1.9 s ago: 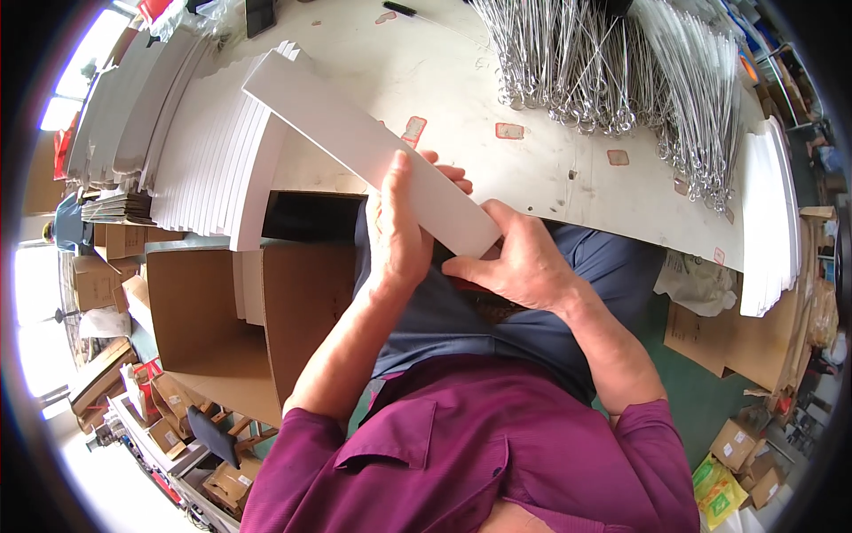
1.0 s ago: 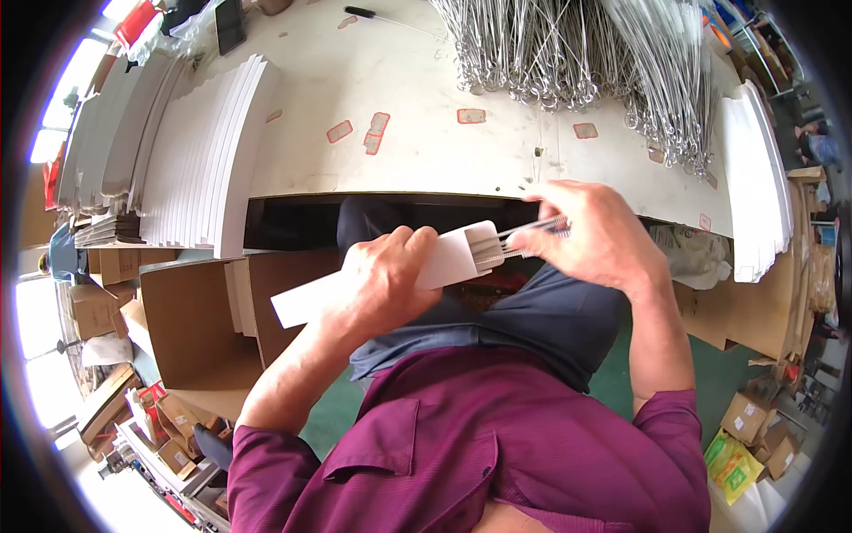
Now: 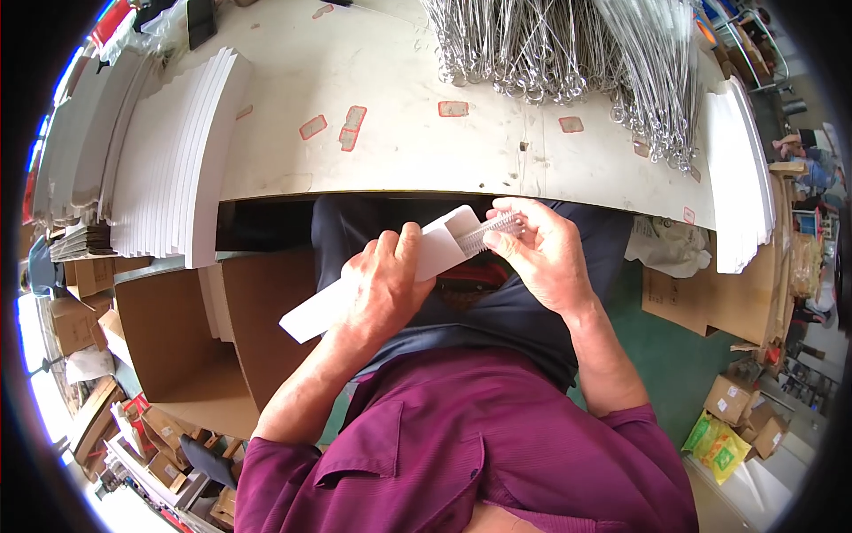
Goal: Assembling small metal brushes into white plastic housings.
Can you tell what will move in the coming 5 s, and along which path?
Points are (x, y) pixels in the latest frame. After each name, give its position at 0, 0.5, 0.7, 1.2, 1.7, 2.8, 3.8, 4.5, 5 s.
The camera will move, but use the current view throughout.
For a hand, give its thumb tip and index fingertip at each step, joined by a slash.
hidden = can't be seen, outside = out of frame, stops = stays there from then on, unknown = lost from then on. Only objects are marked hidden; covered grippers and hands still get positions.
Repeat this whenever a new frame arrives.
long white cardboard box: (381, 274) (385, 277) (386, 276) (387, 277) (394, 286) (401, 291) (426, 289) stops
bunch of small wire brushes: (489, 233) (487, 234) (486, 235) (488, 238) (477, 238) (461, 243) hidden hidden hidden
left hand: (421, 269)/(413, 228) (427, 274)/(420, 234) (428, 275)/(422, 234) (425, 280)/(422, 234) (435, 281)/(424, 240) (444, 290)/(422, 245) (466, 286)/(446, 234) (457, 288)/(433, 235) (457, 291)/(438, 248)
right hand: (488, 233)/(494, 213) (487, 239)/(488, 227) (492, 233)/(490, 225) (505, 223)/(499, 216) (491, 227)/(489, 211) (478, 258)/(465, 241) (468, 261)/(469, 242) (452, 266)/(451, 256) (455, 253)/(459, 258)

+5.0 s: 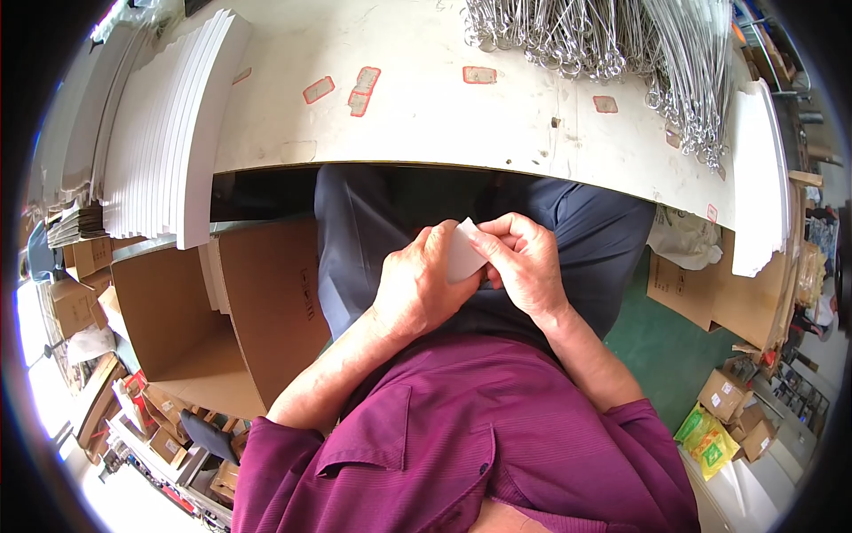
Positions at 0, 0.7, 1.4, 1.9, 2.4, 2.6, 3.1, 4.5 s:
long white cardboard box: (445, 266) (444, 266) (438, 263) (398, 283) (213, 104) (207, 100) (234, 100) (234, 100)
left hand: (472, 271)/(454, 224) (471, 268)/(453, 223) (464, 262)/(447, 218) (423, 282)/(408, 259) (256, 103)/(242, 102) (232, 77)/(221, 77) (323, 102)/(316, 79) (342, 110)/(343, 91)
right hand: (474, 231)/(476, 236) (475, 233)/(478, 238) (455, 259)/(462, 219) (483, 213)/(477, 183) (522, 135)/(521, 129) (515, 136)/(515, 132) (587, 152)/(589, 148) (704, 204)/(737, 179)

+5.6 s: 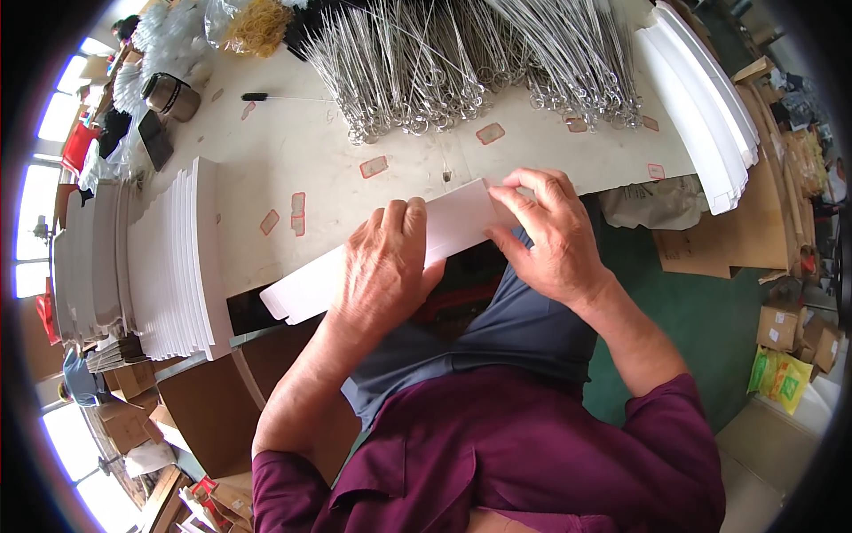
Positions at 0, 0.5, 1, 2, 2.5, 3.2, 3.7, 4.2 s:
long white folding cardboard box: (386, 251) (371, 264) (358, 276) (380, 270) (382, 267) (383, 256) (398, 239) (396, 208)
left hand: (428, 257)/(419, 202) (419, 253)/(413, 213) (426, 262)/(422, 210) (437, 271)/(438, 217) (441, 271)/(439, 215) (429, 269)/(425, 211) (413, 265)/(402, 208) (388, 240)/(369, 186)
right hand: (499, 230)/(496, 188) (466, 247)/(479, 203) (460, 260)/(463, 239) (471, 258)/(458, 202) (474, 261)/(458, 207) (465, 264)/(440, 205) (462, 245)/(447, 190) (464, 215)/(449, 169)

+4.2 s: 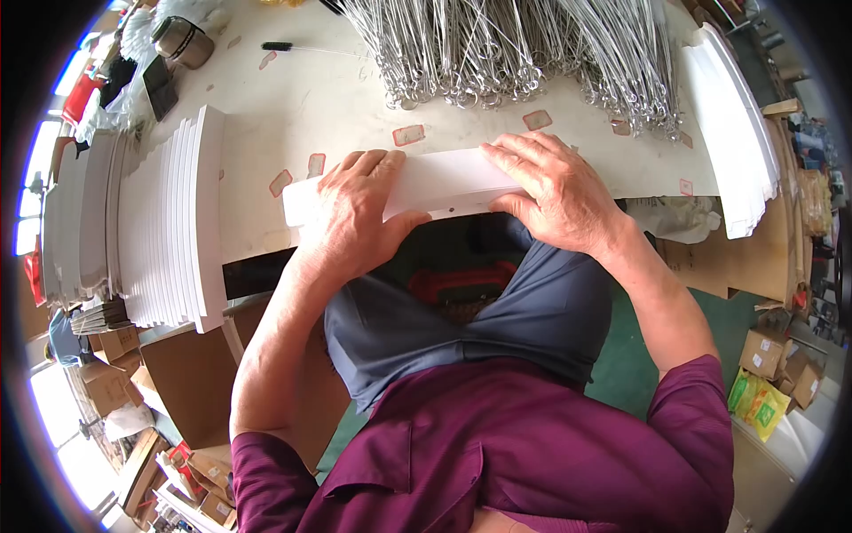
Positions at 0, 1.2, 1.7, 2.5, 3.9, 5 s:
long white folding cardboard box: (429, 183) (437, 179) (440, 186) (449, 213) (426, 297) (431, 293)
left hand: (414, 216)/(401, 154) (428, 201)/(409, 153) (441, 223)/(415, 163) (363, 252)/(350, 205) (474, 285)/(447, 229) (472, 282)/(434, 228)
right hand: (499, 200)/(491, 150) (506, 192)/(493, 151) (491, 221)/(487, 163) (540, 211)/(546, 158) (471, 264)/(474, 264) (458, 272)/(455, 247)

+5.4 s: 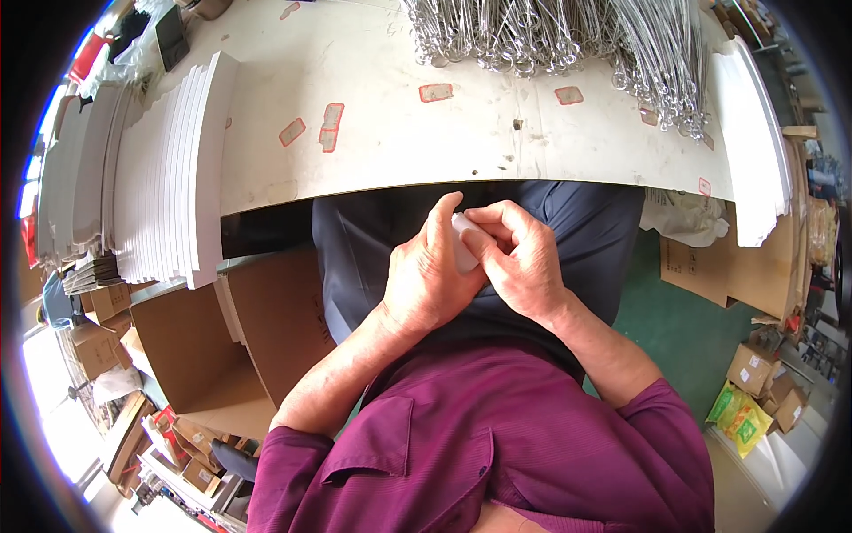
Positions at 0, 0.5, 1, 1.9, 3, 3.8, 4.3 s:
long white folding cardboard box: (447, 261) (412, 279) (413, 279) (440, 263) (429, 255) (299, 135) (297, 107)
left hand: (487, 256)/(452, 196) (478, 257)/(457, 228) (480, 261)/(462, 220) (476, 259)/(457, 216) (466, 260)/(443, 207) (342, 63)/(294, 77) (548, 56)/(532, 43)
right hand: (465, 232)/(467, 219) (472, 228)/(481, 233) (474, 228)/(487, 230) (471, 241)/(474, 222) (471, 233)/(471, 202) (513, 140)/(511, 133) (505, 143)/(505, 134)

